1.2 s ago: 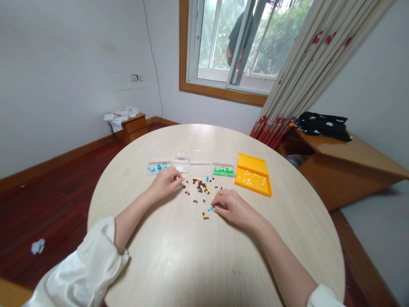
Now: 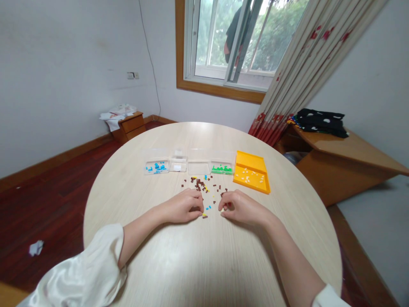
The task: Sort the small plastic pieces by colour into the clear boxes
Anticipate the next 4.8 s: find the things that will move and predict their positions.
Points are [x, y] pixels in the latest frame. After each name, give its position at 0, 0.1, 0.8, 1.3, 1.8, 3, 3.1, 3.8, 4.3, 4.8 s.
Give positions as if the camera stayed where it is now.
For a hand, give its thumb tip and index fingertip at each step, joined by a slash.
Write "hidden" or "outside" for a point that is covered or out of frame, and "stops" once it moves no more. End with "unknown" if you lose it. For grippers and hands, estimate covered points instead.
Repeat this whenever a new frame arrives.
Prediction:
left hand: [202, 213]/[202, 216] [201, 212]/[202, 216] [199, 205]/[202, 209] [208, 208]/[214, 209] [209, 206]/[209, 211] [207, 201]/[207, 205] [208, 205]/[207, 209] [205, 200]/[205, 204] [147, 156]/[149, 157] [149, 157]/[152, 157]
right hand: [225, 212]/[220, 213] [225, 209]/[221, 213] [230, 188]/[228, 190] [258, 172]/[259, 164] [253, 173]/[251, 165] [243, 176]/[242, 168] [243, 176]/[241, 168] [241, 177]/[238, 170] [238, 178]/[235, 171] [236, 178]/[233, 173]

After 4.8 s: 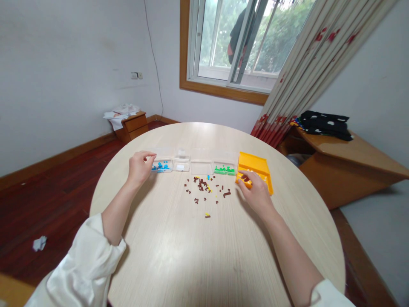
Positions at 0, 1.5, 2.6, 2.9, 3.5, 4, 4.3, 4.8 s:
small blue plastic brick: [208, 177] hidden [217, 192] [213, 193] [208, 206] [207, 198] [164, 164] hidden
left hand: [154, 156]/[156, 156] [192, 182]/[196, 183] [189, 181]/[193, 183] [188, 181]/[194, 184] [205, 202]/[210, 203] [206, 196]/[208, 198] [170, 163]/[171, 163] [166, 162]/[162, 171]
right hand: [240, 179]/[237, 173] [212, 187]/[207, 186] [216, 199]/[214, 199] [213, 200]/[209, 200] [222, 193]/[212, 200] [221, 192]/[215, 199] [219, 195]/[215, 202] [226, 188]/[220, 189]

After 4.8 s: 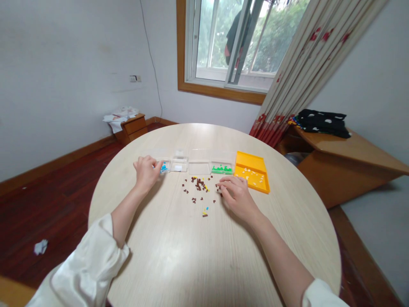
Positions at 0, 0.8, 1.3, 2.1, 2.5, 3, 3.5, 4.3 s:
left hand: [163, 163]/[159, 171] [207, 206]/[206, 210] [155, 159]/[156, 161] [151, 160]/[149, 166] [180, 172]/[176, 181] [181, 184]/[192, 180] [192, 186]/[197, 183] [192, 182]/[194, 185]
right hand: [222, 186]/[216, 188] [220, 186]/[215, 188] [240, 177]/[234, 178] [232, 180]/[227, 181] [226, 186]/[219, 185] [215, 191]/[206, 187] [213, 192]/[204, 191] [210, 195]/[200, 190]

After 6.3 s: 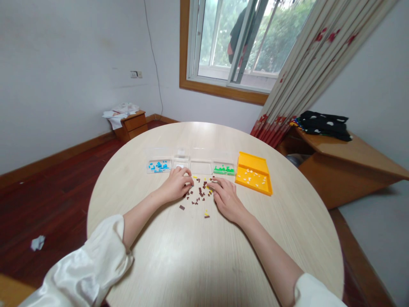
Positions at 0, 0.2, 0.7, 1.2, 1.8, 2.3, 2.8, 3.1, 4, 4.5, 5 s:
tiny blue plastic piece: [204, 183] [204, 183] [204, 183] [190, 184] hidden hidden hidden hidden hidden hidden hidden
left hand: [191, 185]/[193, 187] [191, 184]/[191, 186] [183, 176]/[186, 175] [191, 183]/[191, 186] [157, 161]/[160, 157] [197, 190]/[203, 185] [201, 192]/[206, 186] [202, 192]/[202, 192] [202, 186]/[205, 181] [201, 185]/[198, 191] [188, 178]/[194, 179]
right hand: [216, 192]/[207, 186] [216, 192]/[207, 186] [217, 192]/[207, 185] [216, 192]/[206, 185] [218, 189]/[211, 189] [219, 190]/[212, 193] [218, 193]/[206, 185] [217, 191]/[207, 189] [216, 193]/[208, 197] [217, 192]/[207, 187] [218, 193]/[210, 197]

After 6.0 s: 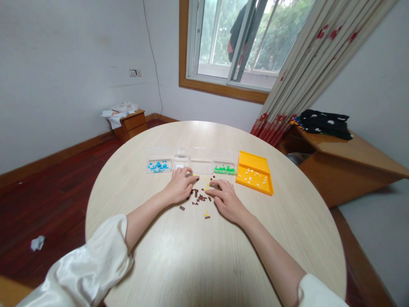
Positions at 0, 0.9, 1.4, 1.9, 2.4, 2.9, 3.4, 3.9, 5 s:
small yellow plastic piece: hidden hidden hidden hidden hidden hidden [203, 185] [205, 183] [178, 161]
left hand: [191, 183]/[199, 180] [197, 189]/[198, 196] [198, 188]/[198, 195] [201, 187]/[205, 189] [202, 188]/[207, 188] [203, 193]/[206, 193] [200, 183]/[201, 184] [198, 185]/[206, 187] [179, 162]/[180, 164]
right hand: [216, 196]/[204, 194] [219, 191]/[211, 195] [220, 192]/[209, 191] [219, 193]/[208, 190] [220, 193]/[208, 188] [221, 192]/[210, 188] [216, 194]/[205, 186] [217, 192]/[205, 184] unknown

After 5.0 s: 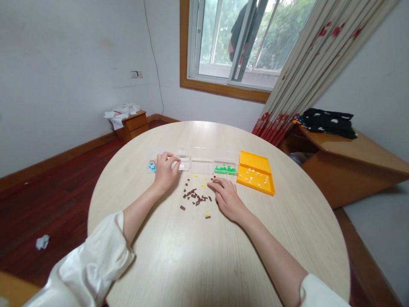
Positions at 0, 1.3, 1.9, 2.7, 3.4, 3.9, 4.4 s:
small yellow plastic piece: [196, 176] [189, 176] [183, 168] hidden hidden [176, 166] [176, 166]
left hand: [179, 162]/[181, 164] [188, 177]/[190, 180] [185, 170]/[186, 172] [187, 170]/[187, 169] [187, 171]/[184, 174] [200, 186]/[200, 186] [197, 179]/[199, 182]

